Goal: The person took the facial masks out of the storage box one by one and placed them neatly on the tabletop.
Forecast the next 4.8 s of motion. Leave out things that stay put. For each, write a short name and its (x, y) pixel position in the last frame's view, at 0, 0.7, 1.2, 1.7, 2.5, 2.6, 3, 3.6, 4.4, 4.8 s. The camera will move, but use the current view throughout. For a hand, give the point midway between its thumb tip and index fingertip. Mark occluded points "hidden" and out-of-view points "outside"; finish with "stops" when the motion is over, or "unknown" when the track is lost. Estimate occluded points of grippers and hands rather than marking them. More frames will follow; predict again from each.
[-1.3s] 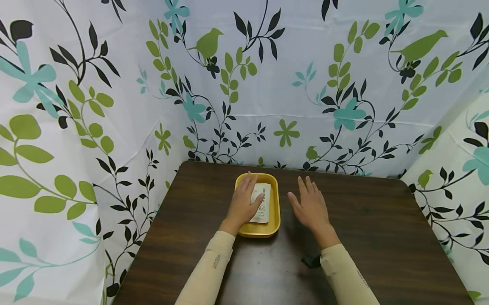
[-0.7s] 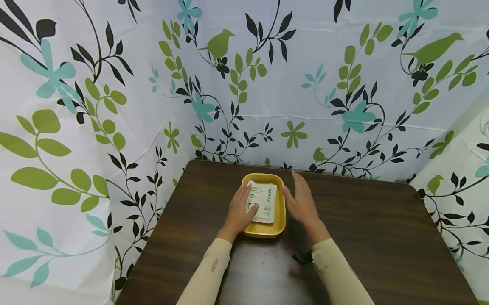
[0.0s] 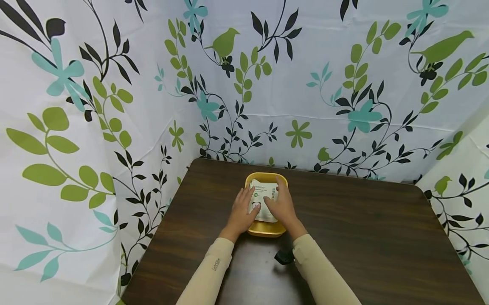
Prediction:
white panda facial mask packet: (263, 201) (263, 201) (263, 201) (262, 203) (263, 200) (265, 198) (282, 183) (312, 182) (321, 205) (320, 208)
left hand: (253, 195) (252, 197) (252, 197) (252, 197) (251, 195) (250, 194) (250, 195) (249, 200) (251, 208) (250, 211)
right hand: (266, 186) (265, 194) (268, 192) (265, 193) (268, 195) (269, 192) (290, 179) (321, 180) (327, 202) (327, 206)

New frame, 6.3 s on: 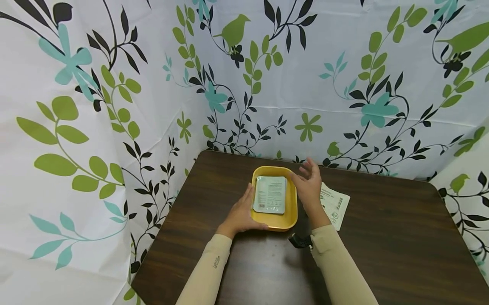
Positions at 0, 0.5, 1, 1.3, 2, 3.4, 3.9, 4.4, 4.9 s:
mint green facial mask packet: (270, 194) (270, 194) (270, 194) (268, 196) (267, 197) (270, 191) (280, 179) (309, 173) (329, 177)
right hand: (294, 164) (279, 170) (273, 179) (272, 182) (270, 184) (270, 185) (281, 174) (311, 168) (331, 173)

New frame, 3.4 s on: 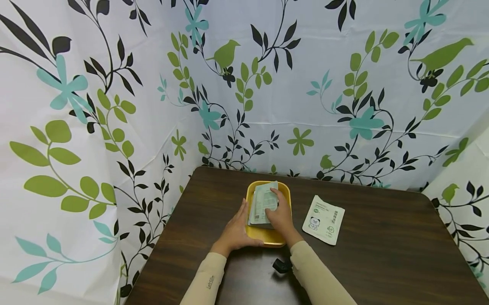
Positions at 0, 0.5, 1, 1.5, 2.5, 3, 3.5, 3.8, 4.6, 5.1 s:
mint green facial mask packet: (264, 204) (273, 192) (300, 185) (320, 189) (348, 219) (349, 225) stops
right hand: (264, 198) (274, 187) (303, 180) (323, 184) (352, 214) (349, 222) (347, 221) (349, 222) (355, 211) (350, 186)

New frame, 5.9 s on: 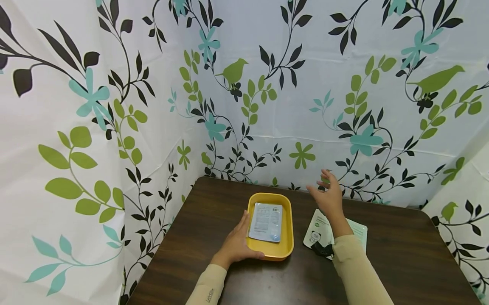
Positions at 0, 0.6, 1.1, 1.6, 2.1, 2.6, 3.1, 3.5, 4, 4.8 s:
pale blue facial mask packet: (266, 222) (266, 222) (266, 222) (266, 222) (264, 222) (263, 223) (261, 223) (262, 223) (266, 213) (287, 196)
right hand: (311, 177) (281, 184) (269, 198) (266, 209) (266, 210) (266, 209) (263, 211) (265, 211) (271, 203) (294, 187)

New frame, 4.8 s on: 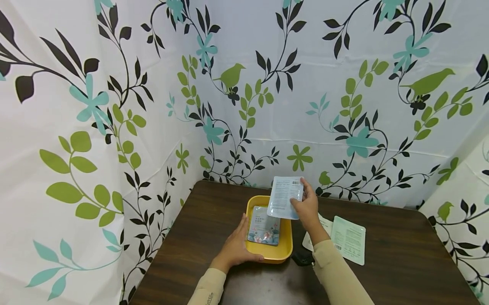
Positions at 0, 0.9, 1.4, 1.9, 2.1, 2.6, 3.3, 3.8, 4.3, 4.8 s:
pale blue facial mask packet: (285, 197) (322, 205) (349, 218) (358, 229) (363, 234) (369, 244) stops
right hand: (292, 188) (330, 196) (358, 211) (368, 222) (372, 226) (378, 237) (377, 244) (382, 242) (381, 214) (353, 197)

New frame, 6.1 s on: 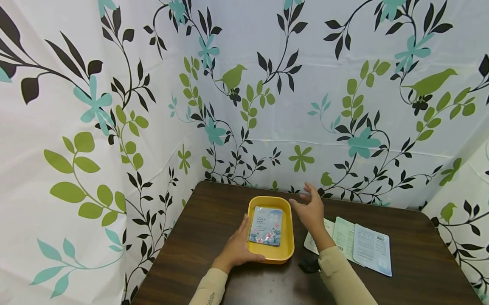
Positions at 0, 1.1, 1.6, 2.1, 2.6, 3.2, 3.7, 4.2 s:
blue floral facial mask packet: (266, 226) (266, 226) (264, 226) (264, 224) (263, 224) (264, 220) (273, 208) (293, 201)
right hand: (294, 190) (266, 216) (266, 217) (268, 215) (264, 217) (269, 215) (279, 204) (299, 198)

